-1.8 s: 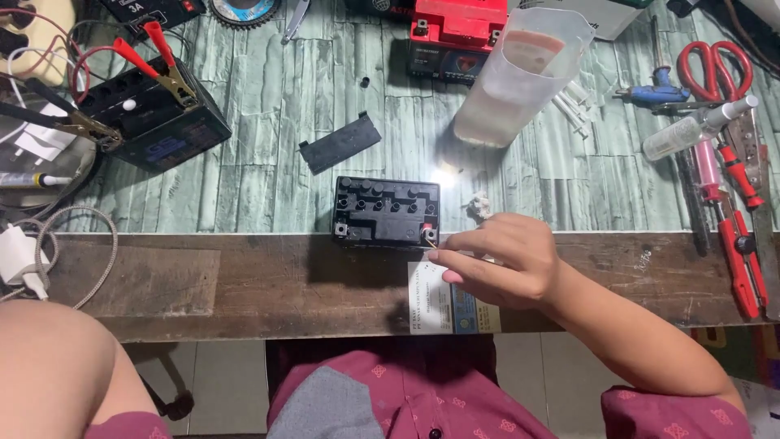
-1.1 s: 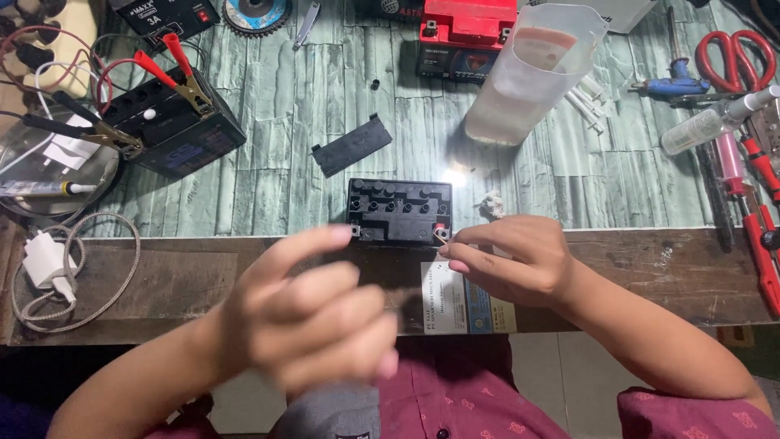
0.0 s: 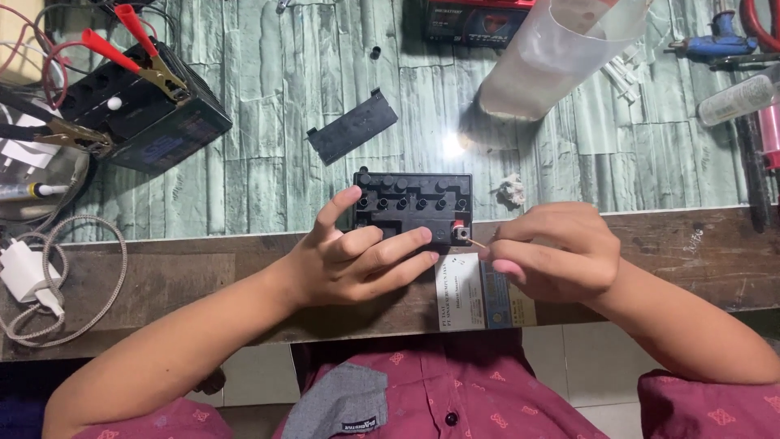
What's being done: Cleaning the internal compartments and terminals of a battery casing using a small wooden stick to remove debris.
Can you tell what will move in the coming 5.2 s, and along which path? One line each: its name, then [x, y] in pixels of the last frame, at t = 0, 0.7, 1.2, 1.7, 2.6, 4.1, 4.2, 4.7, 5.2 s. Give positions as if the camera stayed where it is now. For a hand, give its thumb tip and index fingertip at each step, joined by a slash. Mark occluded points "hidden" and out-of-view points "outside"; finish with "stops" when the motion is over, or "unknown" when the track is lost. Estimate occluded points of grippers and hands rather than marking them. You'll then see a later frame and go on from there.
thin wooden stick: [478, 244] [468, 225] [470, 229] [468, 226] [466, 223] [465, 222] [467, 221] [478, 228] [484, 243]
right hand: [495, 260]/[480, 256] [493, 234]/[476, 231] [491, 235]/[476, 233] [495, 233]/[481, 233] [494, 238]/[477, 235] [491, 237]/[473, 233] [492, 237]/[472, 234] [498, 243]/[483, 242] [507, 257]/[491, 255]

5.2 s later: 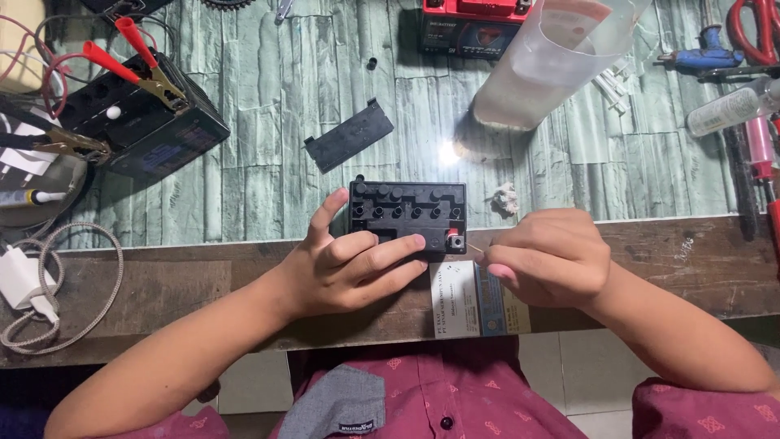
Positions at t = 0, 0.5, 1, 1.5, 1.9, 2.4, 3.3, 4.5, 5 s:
thin wooden stick: [477, 250] [485, 266] [481, 265] [482, 261] [473, 242] [469, 235] [468, 235] [472, 230] [457, 228]
right hand: [499, 264]/[484, 262] [500, 263]/[483, 260] [502, 263]/[483, 259] [506, 257]/[487, 253] [502, 257]/[477, 248] [499, 255]/[481, 247] [503, 234]/[483, 240] [511, 224]/[487, 236] [486, 241]/[471, 225]

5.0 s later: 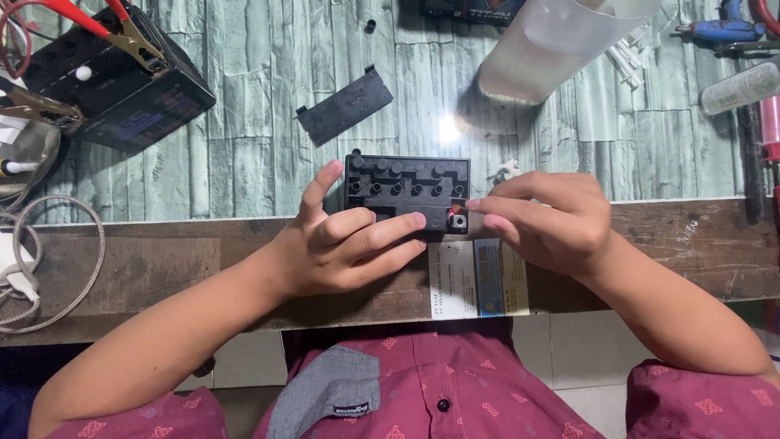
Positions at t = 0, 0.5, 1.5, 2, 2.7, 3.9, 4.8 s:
small black battery casing: [407, 195] [408, 196] [408, 195] [412, 215] [411, 206] [408, 197] [409, 196]
thin wooden stick: [461, 207] [459, 211] [464, 203] [485, 214] [497, 132] [478, 164] hidden
left hand: [398, 233]/[416, 237] [401, 233]/[415, 238] [394, 252]/[364, 156] [353, 215]/[367, 177] [342, 208]/[364, 171] [397, 248]/[365, 163] [394, 251]/[366, 156]
right hand: [492, 222]/[476, 204] [486, 227]/[473, 208] [498, 207]/[484, 200] [509, 205]/[506, 208] [516, 124]/[513, 126] [492, 157]/[502, 162] [479, 176]/[478, 160]

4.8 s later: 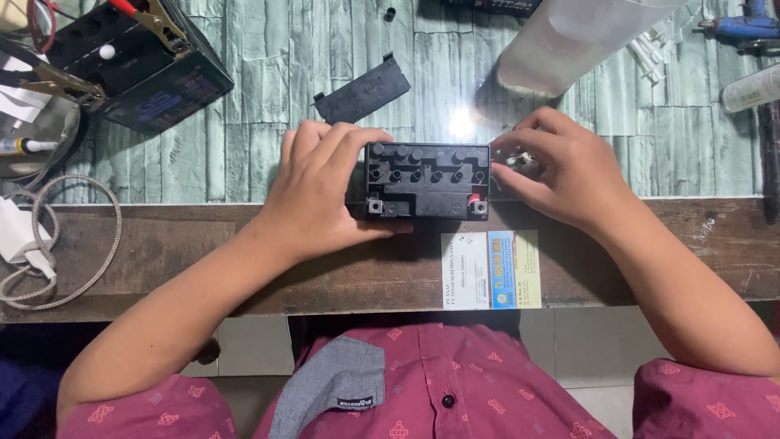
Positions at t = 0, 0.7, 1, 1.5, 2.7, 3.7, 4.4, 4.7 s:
thin wooden stick: hidden [504, 138] [500, 175] [478, 186] [490, 194] [482, 194] hidden hidden
right hand: [496, 165]/[495, 150] [518, 159]/[502, 144] [530, 190]/[512, 192] [505, 217]/[493, 199] [534, 193]/[512, 187] [502, 205]/[494, 193] [492, 207]/[485, 203] [504, 204]/[483, 200]

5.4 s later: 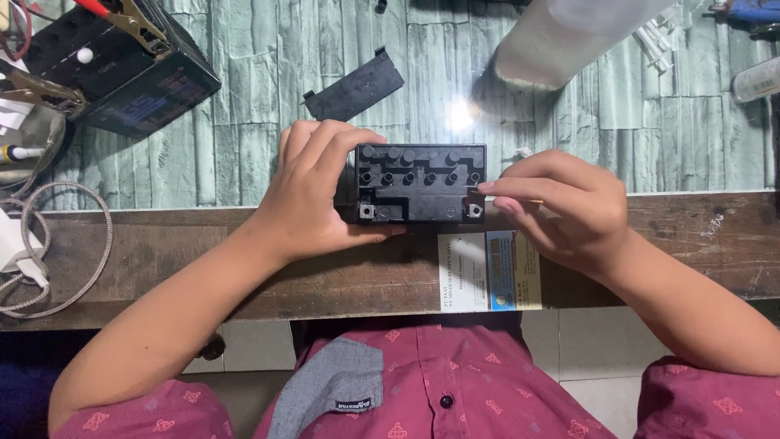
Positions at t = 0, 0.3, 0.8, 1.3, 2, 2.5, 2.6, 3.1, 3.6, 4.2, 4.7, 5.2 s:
right hand: [499, 198]/[489, 187] [497, 206]/[484, 194] [498, 202]/[480, 199] [490, 204]/[490, 191] [508, 196]/[493, 189] [495, 206]/[487, 195] [494, 210]/[482, 197] [489, 205]/[485, 195] [497, 198]/[489, 191] [491, 205]/[486, 195] [499, 206]/[493, 198] [489, 212]/[484, 200]

